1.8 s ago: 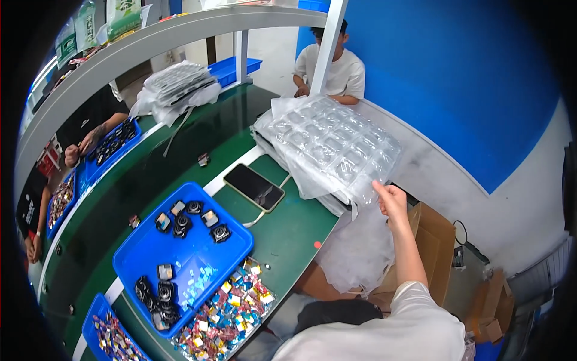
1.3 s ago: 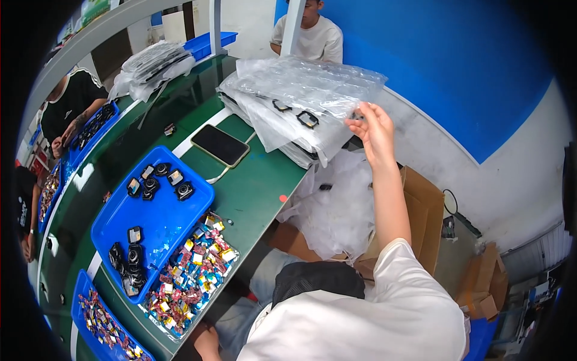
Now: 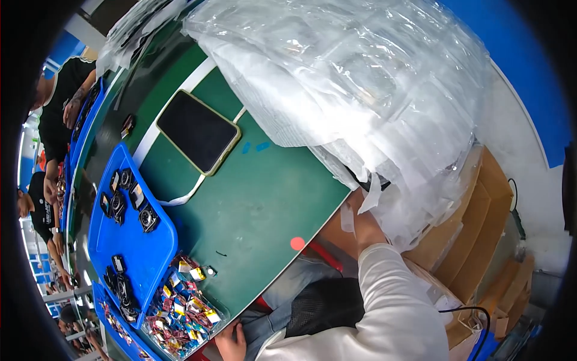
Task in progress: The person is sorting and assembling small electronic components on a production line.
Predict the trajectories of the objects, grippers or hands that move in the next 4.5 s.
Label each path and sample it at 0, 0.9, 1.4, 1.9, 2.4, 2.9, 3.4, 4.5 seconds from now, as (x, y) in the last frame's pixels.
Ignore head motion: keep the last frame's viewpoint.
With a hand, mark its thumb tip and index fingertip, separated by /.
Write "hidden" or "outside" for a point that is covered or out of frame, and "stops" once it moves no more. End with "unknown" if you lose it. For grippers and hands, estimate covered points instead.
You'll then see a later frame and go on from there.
clear plastic tray: (361, 63) (361, 63) (361, 63) outside (514, 28) (487, 237) (452, 262) hidden
black watch case: hidden (142, 239) (126, 237) stops
white foam sheet: (316, 113) (316, 113) (316, 113) (316, 113) (316, 113) (316, 113) (316, 113) (336, 16)
batch of black watch cases: (334, 25) (334, 25) (334, 25) (334, 25) (334, 25) (334, 25) (334, 25) (248, 10)
left hand: (238, 326)/(237, 321) (265, 318)/(262, 314) (263, 312)/(261, 308) (261, 313)/(260, 307) (260, 311)/(260, 306) (264, 304)/(265, 299) (296, 327)/(297, 319) outside
right hand: (347, 194)/(350, 191) (139, 272)/(136, 260) (470, 171)/(465, 135) unknown

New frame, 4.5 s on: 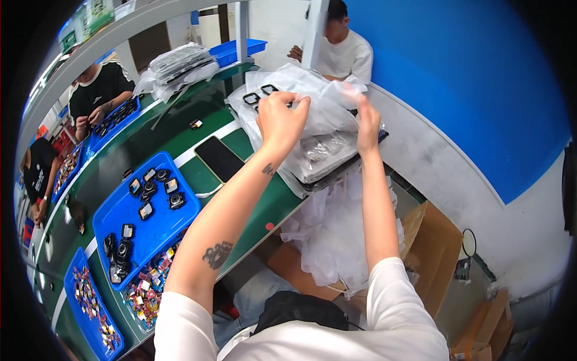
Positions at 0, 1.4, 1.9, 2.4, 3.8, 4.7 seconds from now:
clear plastic compartment tray: (320, 143) (311, 145) (313, 145) (310, 126) (142, 170) (104, 169)
white foam sheet: (316, 104) (316, 111) (322, 108) (318, 100) (178, 97) (153, 150)
batch of black watch cases: (261, 96) (295, 120) (292, 117) (287, 107) (132, 136) (135, 184)
left hand: (307, 100)/(297, 100) (255, 90)/(245, 90) (265, 91)/(255, 93) (270, 94)/(260, 98) (106, 158)/(98, 139) (85, 166)/(86, 167)
right hand: (362, 97)/(346, 92) (322, 150)/(327, 115) (343, 125)/(359, 108) (339, 115)/(346, 97) (183, 112)/(210, 95) (154, 176)/(163, 128)

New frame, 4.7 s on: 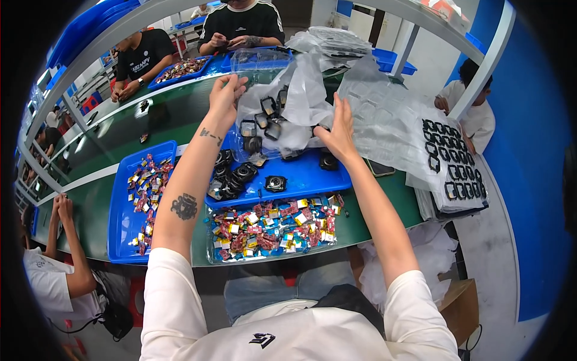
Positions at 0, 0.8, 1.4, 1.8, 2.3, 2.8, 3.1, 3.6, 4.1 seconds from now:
clear plastic compartment tray: (261, 90) (253, 57) (255, 72) (238, 69) (214, 71) (195, 68) (204, 69) (190, 116) (433, 203)
white foam sheet: (293, 104) (293, 119) (318, 123) (326, 100) (312, 74) (314, 87) (343, 76) (506, 206) (406, 264)
batch of black watch cases: (266, 122) (276, 147) (302, 143) (303, 144) (293, 153) stops
left hand: (236, 74)/(235, 76) (203, 53)/(202, 55) (192, 60)/(193, 62) (174, 61)/(176, 62) (160, 69)/(162, 69) (137, 79)/(139, 79) (138, 82)/(140, 82) (104, 162)/(119, 139) (368, 239)/(386, 213)
right hand: (310, 128)/(339, 95) (320, 108)/(323, 107) (358, 85)/(339, 80) (324, 41)/(323, 34) (320, 2)/outside (345, 32)/(340, 10) (410, 37)/(414, 27) (503, 254)/(515, 265) (392, 279)/(399, 281)

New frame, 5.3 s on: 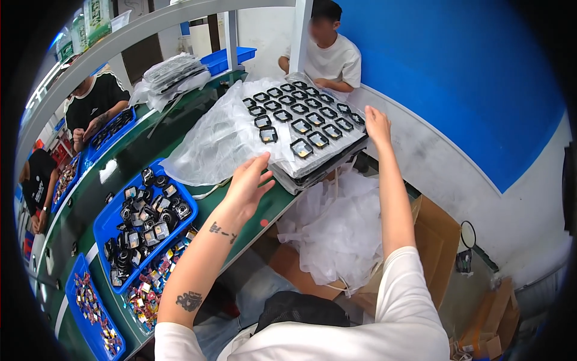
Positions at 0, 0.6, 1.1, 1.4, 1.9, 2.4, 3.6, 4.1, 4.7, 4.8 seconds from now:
clear plastic compartment tray: (311, 131) (301, 124) (298, 117) (281, 120) (229, 129) (149, 230) (117, 150) (132, 96) (246, 44) (258, 60)
white foam sheet: (248, 135) (246, 133) (251, 112) (243, 111) (217, 126) (145, 247) (109, 233) (97, 203) (104, 168) (119, 186)
batch of black watch cases: (302, 116) (298, 114) (299, 105) (281, 107) (230, 111) (136, 231) hidden (151, 226) stops
left hand: (267, 153)/(265, 158) (270, 138)/(267, 143) (264, 131)/(265, 124) (239, 133)/(241, 124) (179, 148)/(182, 138) (86, 293)/(86, 280) unknown
right hand: (370, 107)/(372, 107) (363, 95)/(358, 98) (360, 102)/(360, 93) (348, 93)/(347, 82) (310, 81)/(309, 66) (207, 161)/(190, 135) (144, 92)/(160, 94) (137, 28)/(151, 39) (338, 9)/(333, 20) (374, 31)/(368, 42)

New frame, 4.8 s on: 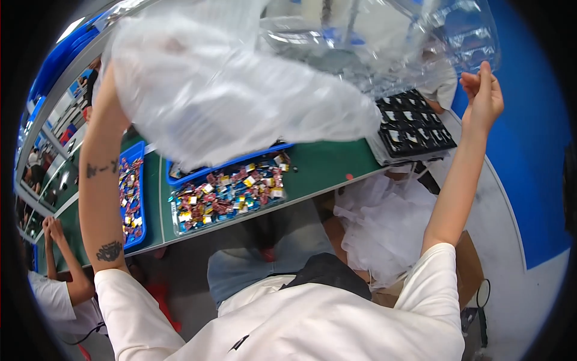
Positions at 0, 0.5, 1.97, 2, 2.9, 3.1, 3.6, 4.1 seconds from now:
clear plastic compartment tray: (397, 45) (353, 32) (442, 291) (445, 290) (447, 259) (447, 259) (447, 259) hidden
white foam sheet: (230, 90) (242, 104) (412, 238) (411, 237) (392, 235) stops
black plastic compartment tray: (410, 122) (410, 122) (410, 122) (410, 122) (410, 122) (410, 122) (410, 122) (397, 125)
left hand: (138, 45)/(153, 46) (150, 45)/(157, 49) (384, 239)/(397, 220) (386, 235)/(395, 212) (201, 267)/(209, 259) (194, 226)/(195, 220) (185, 202)/(189, 208) (355, 123)/(354, 132)
right hand: (479, 61)/(472, 67) (441, 60)/(434, 69) (433, 315)/(430, 306) (432, 312)/(428, 303) (324, 234)/(323, 236) (275, 171)/(271, 165) (418, 124)/(418, 123) (438, 117)/(443, 125)

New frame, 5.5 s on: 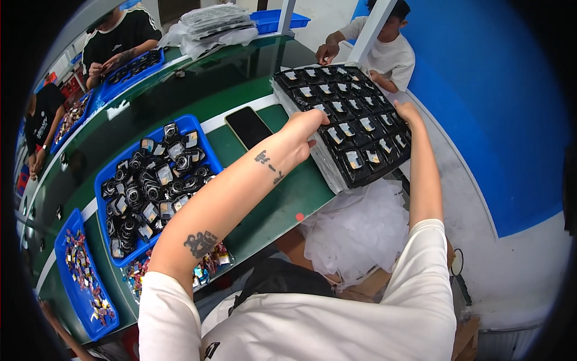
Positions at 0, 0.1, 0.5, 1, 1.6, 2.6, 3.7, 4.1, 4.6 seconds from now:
black plastic compartment tray: (347, 119) (348, 119) (360, 116) (356, 108) (318, 102) (209, 221) (457, 196) (420, 295) (423, 302)
batch of black watch cases: (347, 117) (348, 117) (361, 114) (356, 105) (313, 94) (166, 180) stops
left hand: (326, 121)/(322, 116) (324, 120)/(319, 117) (325, 112)/(326, 112) (310, 110)/(311, 111) (243, 118)/(245, 108) (87, 277)/(83, 237) (103, 246)/(116, 225) (118, 256)/(124, 238) (106, 259)/(110, 243)
right hand: (393, 101)/(401, 109) (395, 100)/(402, 108) (401, 101)/(396, 106) (404, 96)/(400, 100) (378, 82)/(373, 85) (267, 126)/(258, 127) (465, 259)/(464, 252) (404, 291)/(403, 290) (417, 307)/(399, 305)

